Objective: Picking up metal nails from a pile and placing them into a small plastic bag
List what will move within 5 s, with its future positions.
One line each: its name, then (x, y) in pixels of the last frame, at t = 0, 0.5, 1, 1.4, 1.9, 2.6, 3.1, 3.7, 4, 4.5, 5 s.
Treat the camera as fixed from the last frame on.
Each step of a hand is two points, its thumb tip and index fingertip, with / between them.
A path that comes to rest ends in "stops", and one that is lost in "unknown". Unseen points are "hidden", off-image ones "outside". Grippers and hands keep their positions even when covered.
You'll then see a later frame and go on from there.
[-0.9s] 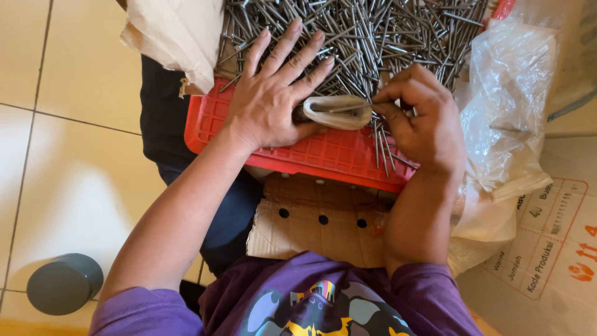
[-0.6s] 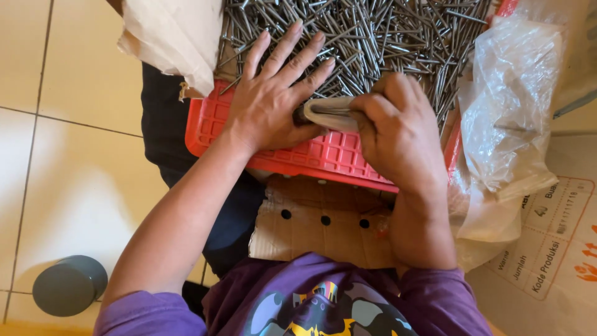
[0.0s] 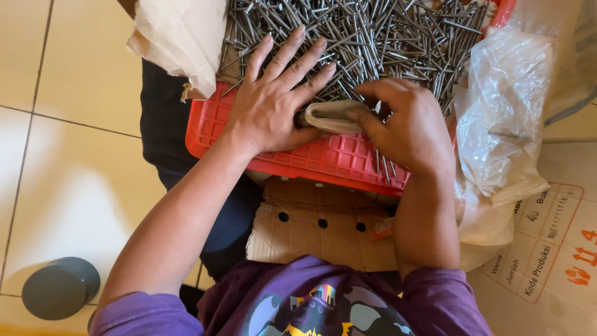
small bunch of metal nails: hidden hidden hidden hidden hidden hidden hidden hidden (389, 82) (386, 113) (349, 115)
left hand: (332, 131)/(338, 64) (328, 132)/(336, 67) (329, 127)/(336, 72) (324, 132)/(333, 72) (325, 134)/(332, 72) (321, 134)/(335, 74) (335, 144)/(334, 99) (326, 155)/(333, 114) (321, 144)/(322, 114) (319, 133)/(324, 119) (330, 128)/(337, 77)
right hand: (349, 109)/(355, 89) (365, 98)/(367, 84) (353, 106)/(353, 92) (355, 131)/(347, 116) (368, 87)/(369, 76) (377, 84)/(380, 83) (355, 91)/(361, 74) (387, 75)/(393, 66) (402, 83)/(404, 74) (405, 114)/(390, 101) (366, 113)/(366, 102)

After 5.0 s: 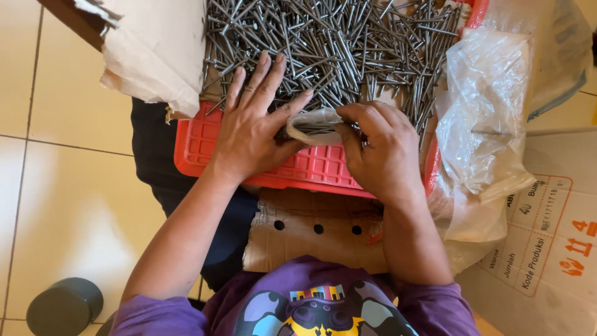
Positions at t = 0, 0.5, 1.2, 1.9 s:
right hand: (342, 123)/(341, 113) (340, 124)/(343, 111) (345, 104)/(346, 96) (368, 101)/(361, 94)

